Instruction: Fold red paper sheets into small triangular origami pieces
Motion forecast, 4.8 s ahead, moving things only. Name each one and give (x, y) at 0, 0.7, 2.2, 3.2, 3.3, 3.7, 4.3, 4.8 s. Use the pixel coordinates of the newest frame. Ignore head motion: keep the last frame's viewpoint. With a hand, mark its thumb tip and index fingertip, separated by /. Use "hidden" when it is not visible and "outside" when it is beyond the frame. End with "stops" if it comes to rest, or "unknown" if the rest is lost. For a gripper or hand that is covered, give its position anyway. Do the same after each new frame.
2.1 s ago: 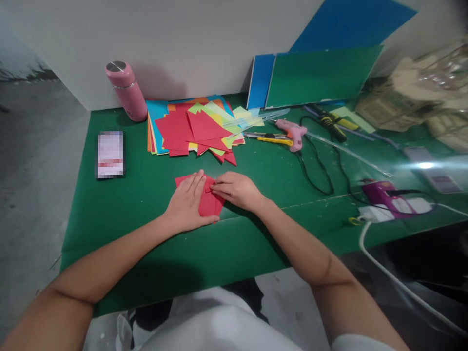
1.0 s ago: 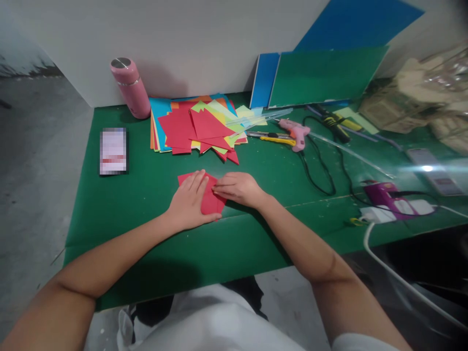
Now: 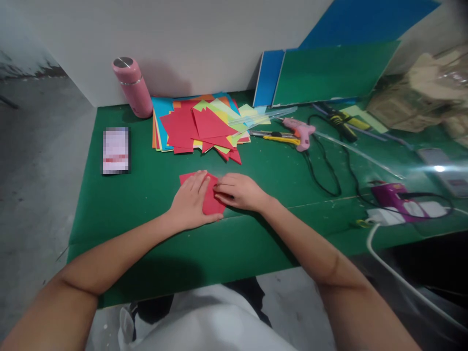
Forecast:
left hand: (224, 218)/(210, 178) (224, 218)/(210, 178) (223, 219)/(212, 182) (221, 219)/(212, 182) (221, 219)/(213, 182) (210, 189)/(198, 165) (197, 179)/(197, 173) (206, 188)/(208, 192)
right hand: (215, 194)/(214, 194) (218, 195)/(213, 195) (216, 188)/(212, 190) (240, 183)/(236, 186) (234, 186)/(228, 186) (218, 198)/(210, 192) stops

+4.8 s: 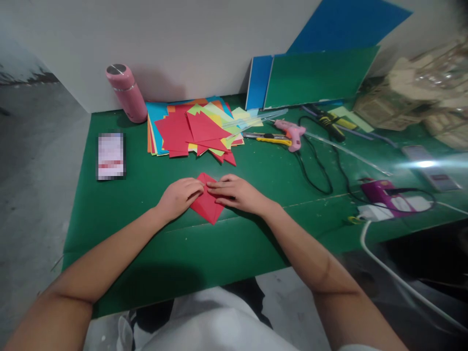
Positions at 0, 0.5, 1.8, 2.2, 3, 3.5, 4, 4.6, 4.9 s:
left hand: (202, 190)/(204, 194) (206, 189)/(213, 182) (204, 190)/(202, 191) (208, 196)/(207, 196) (204, 196)/(206, 195) (205, 195)/(206, 196) stops

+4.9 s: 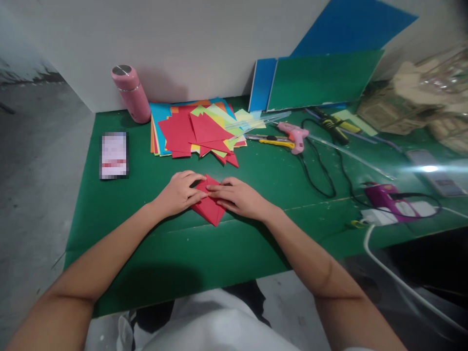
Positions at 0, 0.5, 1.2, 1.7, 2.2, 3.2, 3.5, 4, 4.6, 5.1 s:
left hand: (206, 194)/(204, 197) (204, 193)/(207, 195) (196, 192)/(199, 195) (192, 195)/(193, 199) (189, 207)/(191, 202) (208, 210)/(198, 196) (200, 206)/(198, 197) (195, 196)/(192, 198) (186, 199)/(188, 202) (183, 201)/(186, 204)
right hand: (217, 200)/(205, 196) (217, 201)/(207, 196) (217, 200)/(207, 197) (217, 200)/(205, 197) (217, 200)/(206, 196) (219, 201)/(202, 200) (222, 204)/(196, 203) stops

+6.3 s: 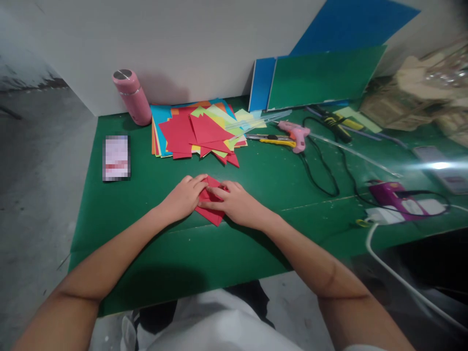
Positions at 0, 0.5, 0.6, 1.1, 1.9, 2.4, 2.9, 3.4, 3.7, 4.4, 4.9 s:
left hand: (200, 191)/(207, 188) (199, 192)/(208, 188) (199, 192)/(208, 188) (199, 192)/(211, 186) (201, 193)/(212, 184) (201, 193)/(211, 185) (196, 193)/(210, 188) (212, 208)/(216, 192) stops
right hand: (223, 203)/(198, 203) (217, 200)/(211, 199) (218, 200)/(211, 199) (218, 200)/(212, 202) (219, 188)/(210, 188) (217, 182)/(213, 169) (218, 183)/(215, 178) (224, 177)/(222, 171) (225, 177)/(218, 169) (224, 183)/(218, 185) (224, 184)/(218, 187)

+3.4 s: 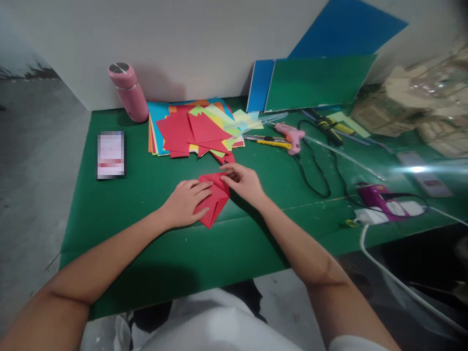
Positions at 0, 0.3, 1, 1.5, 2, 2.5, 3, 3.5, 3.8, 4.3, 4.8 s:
left hand: (208, 208)/(213, 192) (209, 207)/(214, 189) (209, 208)/(213, 189) (209, 209)/(212, 189) (209, 208)/(212, 183) (208, 208)/(213, 184) (208, 208)/(212, 184) (217, 218)/(214, 184) (218, 222)/(215, 184) stops
right hand: (221, 177)/(219, 170) (222, 177)/(215, 169) (221, 183)/(215, 185) (221, 184)/(215, 186) (219, 185)/(215, 188) (219, 186)/(216, 187) (219, 186)/(216, 187) (220, 188)/(216, 188) (220, 187)/(216, 189) (217, 182)/(203, 176) (225, 182)/(212, 181)

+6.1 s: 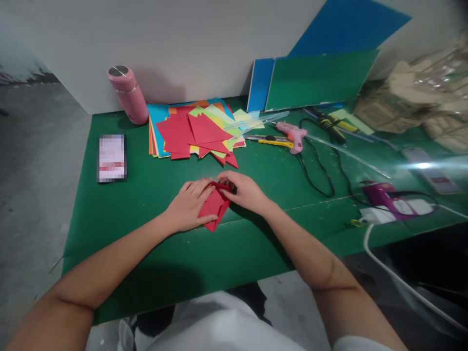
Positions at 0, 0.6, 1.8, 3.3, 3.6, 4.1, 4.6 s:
left hand: (219, 216)/(216, 187) (217, 216)/(215, 187) (192, 185)/(191, 174) (192, 187)/(198, 188) stops
right hand: (222, 189)/(215, 183) (219, 188)/(215, 189) (211, 204)/(206, 189) (209, 203)/(204, 184) (209, 203)/(203, 179) stops

